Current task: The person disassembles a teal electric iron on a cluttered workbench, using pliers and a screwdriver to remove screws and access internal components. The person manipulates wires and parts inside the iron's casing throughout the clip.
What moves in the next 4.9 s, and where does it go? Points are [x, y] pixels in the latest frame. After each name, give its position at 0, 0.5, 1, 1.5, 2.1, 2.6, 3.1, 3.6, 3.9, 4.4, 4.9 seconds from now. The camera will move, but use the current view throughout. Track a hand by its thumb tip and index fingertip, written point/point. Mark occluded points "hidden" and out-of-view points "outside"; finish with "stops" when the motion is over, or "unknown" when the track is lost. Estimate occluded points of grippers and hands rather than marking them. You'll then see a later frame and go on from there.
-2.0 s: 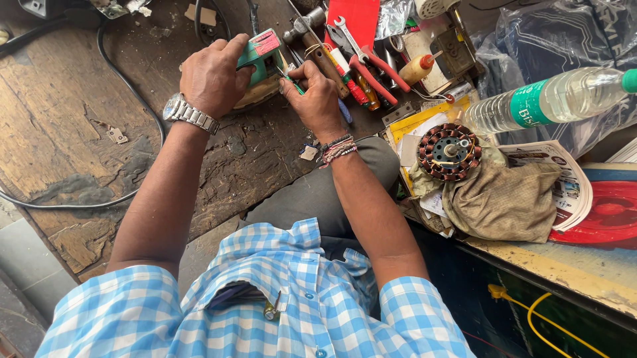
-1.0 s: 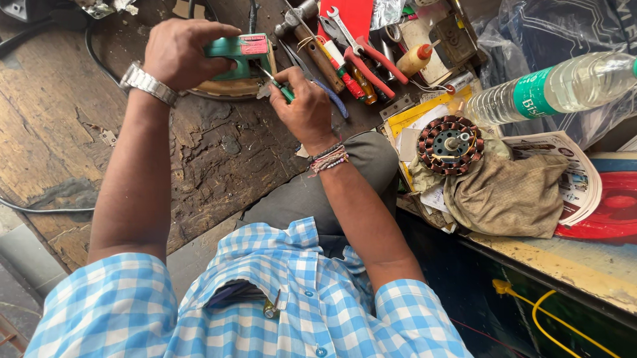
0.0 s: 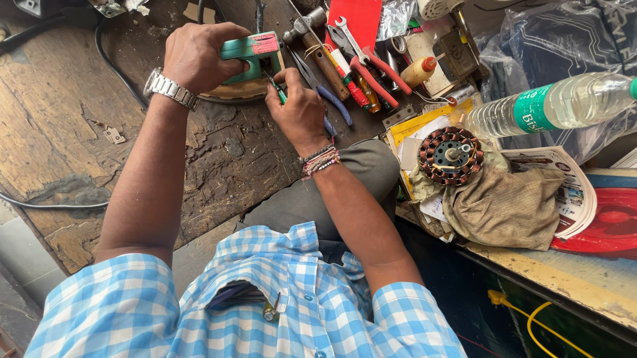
green-handled screwdriver: [280, 92] [281, 89] [289, 83] [294, 89] [275, 89] [265, 74] [266, 79] [283, 76] [283, 82] [268, 63] [322, 83]
left hand: [244, 65]/[246, 36] [246, 69]/[245, 39] [247, 71]/[247, 41] [242, 53]/[237, 34] [242, 31]/[230, 32] stops
right hand: [269, 85]/[280, 77] [271, 85]/[281, 75] [274, 74]/[287, 71] [280, 84]/[287, 77] [263, 86]/[270, 65] [256, 74]/[269, 70] [262, 83]/[269, 78] [274, 78]/[285, 68] [272, 80]/[278, 68] [260, 61]/[265, 50] [310, 82]/[318, 76]

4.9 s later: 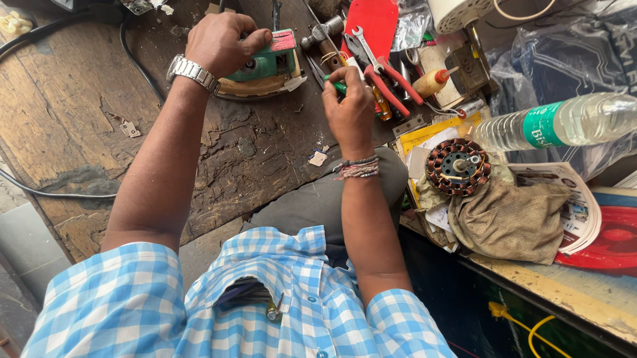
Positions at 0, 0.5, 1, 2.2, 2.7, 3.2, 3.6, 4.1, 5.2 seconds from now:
green-handled screwdriver: [337, 86] [308, 103] stops
blue-handled long-nose pliers: [321, 79] [336, 93] [336, 91] [327, 113] [306, 118] [308, 112] [312, 112] [298, 119] [282, 102]
right hand: [327, 84]/[335, 79] [343, 105]/[346, 95] [334, 131]/[350, 114] [341, 136]/[329, 143] [323, 139]/[310, 143] [336, 131]/[322, 143] [345, 126]/[327, 139] [298, 147]/[294, 139] [266, 125]/[274, 135]

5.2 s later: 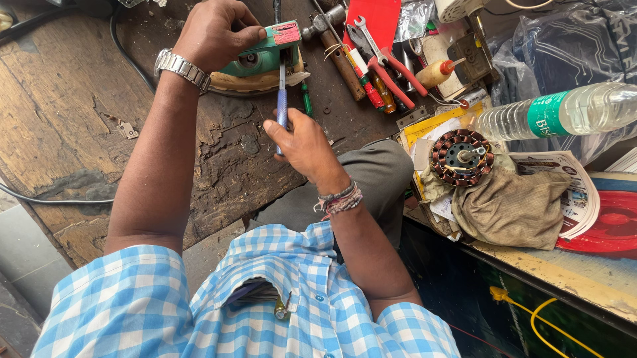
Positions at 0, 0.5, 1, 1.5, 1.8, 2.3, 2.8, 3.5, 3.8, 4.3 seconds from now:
blue-handled long-nose pliers: [283, 99] [288, 96] [305, 108] [330, 110] [350, 87] [334, 70] [328, 65] stops
left hand: [262, 31]/[255, 26] [263, 33]/[256, 28] [266, 39]/[260, 32] [264, 35]/[258, 27] [260, 34]/[255, 27] [255, 40]/[247, 30] [275, 86]/[272, 76] [287, 91]/[293, 83] [289, 92]/[295, 83] [284, 89]/[292, 81]
right hand: [266, 123]/[274, 132] [281, 124]/[281, 120] [336, 131]/[320, 130] [348, 136]/[342, 125] [359, 126]/[356, 119] [339, 108]/[345, 82] [303, 87]/[308, 64] [302, 79]/[297, 97] [297, 102]/[307, 79] [312, 74]/[307, 100]

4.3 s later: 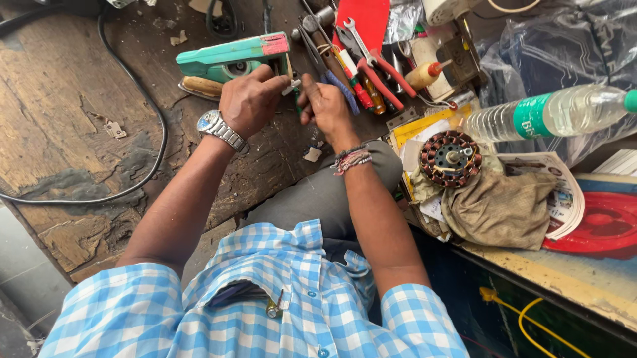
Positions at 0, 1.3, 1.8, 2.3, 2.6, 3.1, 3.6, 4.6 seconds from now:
left hand: [279, 91]/[286, 83] [286, 92]/[288, 86] [287, 92]/[288, 88] [279, 94]/[285, 86] [280, 95]/[284, 89] [278, 93]/[279, 87] [275, 90]/[273, 83] [279, 89]/[280, 86]
right hand: [306, 76]/[300, 102] [299, 88]/[300, 80] [300, 85]/[302, 77] [296, 93]/[294, 83] [294, 96]/[296, 88] [304, 87]/[317, 67] [281, 106]/[297, 72] [295, 85]/[289, 83]

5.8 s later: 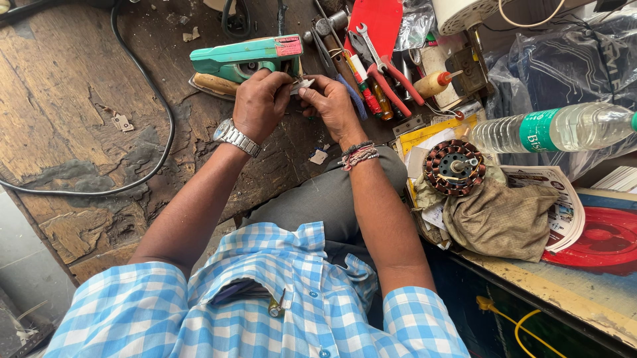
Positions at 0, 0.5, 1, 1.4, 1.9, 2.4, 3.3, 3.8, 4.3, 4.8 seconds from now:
green-handled screwdriver: [314, 101] [314, 101] [314, 101] [314, 101] [314, 101] [310, 101] [353, 75] [347, 39] [346, 49] [335, 45]
small whitish wire terminal piece: [303, 86] [302, 86] [299, 88] [297, 90] [295, 91] [294, 90] [291, 89] [290, 93] [290, 89] [293, 89]
left hand: [289, 86]/[289, 81] [289, 87]/[289, 82] [286, 86]/[286, 82] [288, 88]/[286, 84] [279, 86]/[275, 73] [303, 93]/[265, 84] [298, 94]/[284, 87] [305, 100]/[273, 84] [297, 91]/[282, 92] [296, 86]/[286, 95]
right hand: [301, 90]/[297, 82] [300, 91]/[297, 79] [296, 96]/[300, 76] [297, 99]/[299, 77] [303, 104]/[310, 76] [309, 105]/[319, 95] [361, 66]/[361, 59] [330, 35]/[352, 14] [338, 45]/[358, 24] [322, 47]/[344, 22]

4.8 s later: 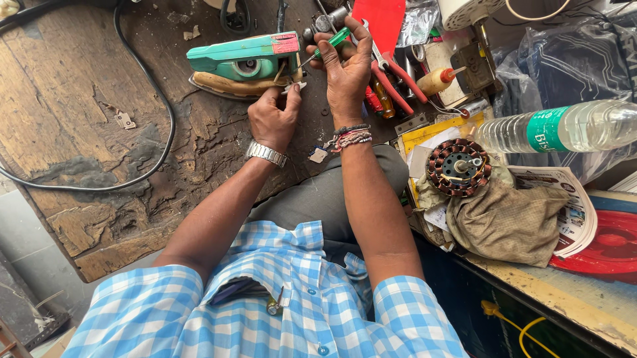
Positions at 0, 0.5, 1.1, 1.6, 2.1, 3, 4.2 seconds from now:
green-handled screwdriver: [331, 43] [322, 40] [320, 39] [319, 38] [319, 37] [319, 35] [316, 32]
left hand: [297, 85]/[288, 94] [296, 91]/[283, 92] [299, 93]/[283, 96] [304, 97]/[284, 106] stops
right hand: [322, 45]/[345, 20] [314, 44]/[331, 21] [310, 42]/[328, 16] [310, 42]/[327, 17] [311, 41]/[328, 15] [314, 39]/[327, 11] [314, 37]/[322, 9]

